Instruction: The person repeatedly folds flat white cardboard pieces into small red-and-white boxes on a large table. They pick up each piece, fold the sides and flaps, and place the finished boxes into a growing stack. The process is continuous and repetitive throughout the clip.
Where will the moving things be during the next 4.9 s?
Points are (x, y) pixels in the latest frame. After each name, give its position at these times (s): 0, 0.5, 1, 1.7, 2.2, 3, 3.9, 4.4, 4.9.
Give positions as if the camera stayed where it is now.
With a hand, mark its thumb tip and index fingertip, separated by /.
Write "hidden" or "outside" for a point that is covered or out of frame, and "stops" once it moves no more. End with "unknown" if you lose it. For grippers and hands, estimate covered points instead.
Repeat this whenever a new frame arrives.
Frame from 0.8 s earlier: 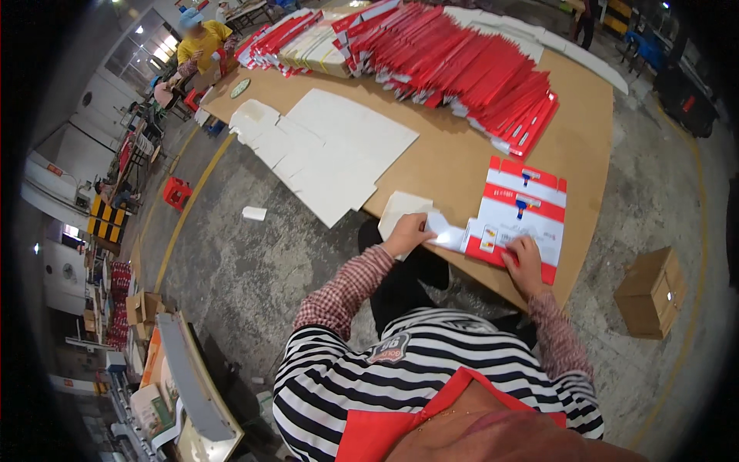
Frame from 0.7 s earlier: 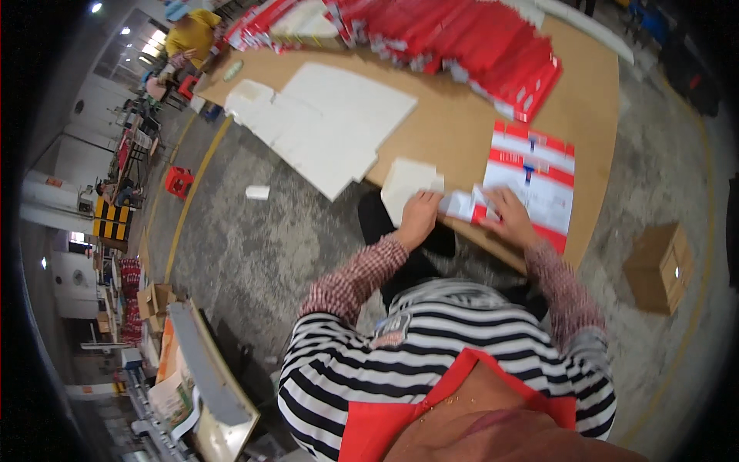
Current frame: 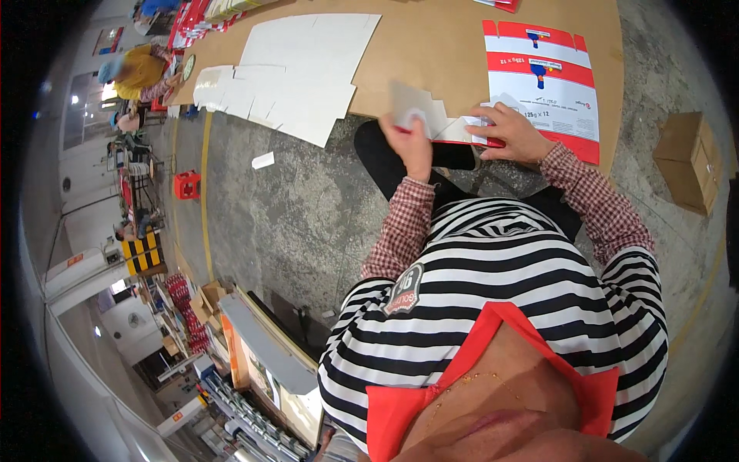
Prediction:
red-and-white cardboard box blank: (529, 98) (539, 93) (545, 91) (564, 39) outside stops
red-and-white cardboard box blank: (294, 75) (294, 75) (294, 75) (294, 75) (282, 88) (512, 111) (520, 115) (540, 115) (551, 118)
left hand: (418, 114)/(402, 108) (492, 140)/(480, 87) (486, 98)/(483, 71) (453, 99)/(430, 75) (345, 120)/(330, 112) (511, 190)/(534, 154) (520, 175)/(542, 139) (494, 142)/(502, 130) (536, 183)/(558, 142)
right hand: (486, 157)/(471, 126) (517, 145)/(507, 107) (571, 134)/(578, 112) (615, 87)/(614, 61) (550, 8)/(547, 6) (600, 178)/(595, 166) (558, 161)/(556, 134) (574, 155)/(575, 130) (608, 171)/(636, 161)

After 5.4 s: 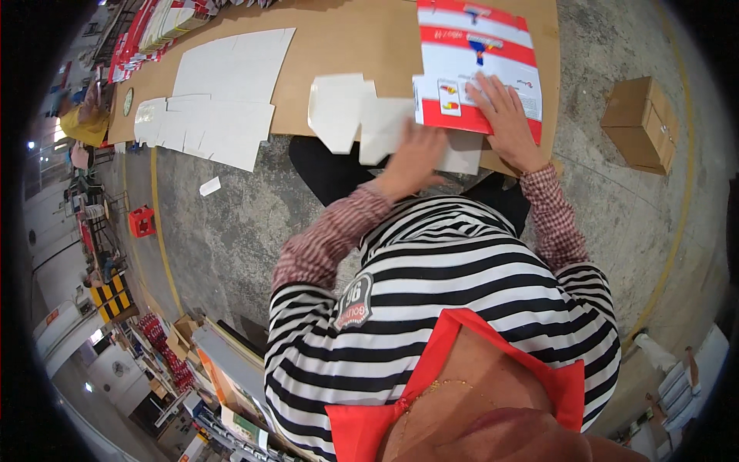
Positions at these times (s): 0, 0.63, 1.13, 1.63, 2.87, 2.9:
red-and-white cardboard box blank: (464, 83) (453, 84) (440, 90) (450, 84) (517, 78) (526, 84)
left hand: (441, 177)/(447, 131) (371, 125)/(358, 120) (346, 155)/(325, 132) (404, 131)/(390, 99) (467, 123)/(465, 90) (479, 129)/(476, 96)
right hand: (491, 123)/(475, 83) (464, 131)/(461, 105) (422, 152)/(404, 125) (431, 152)/(410, 124) (530, 128)/(540, 117) (512, 126)/(530, 114)

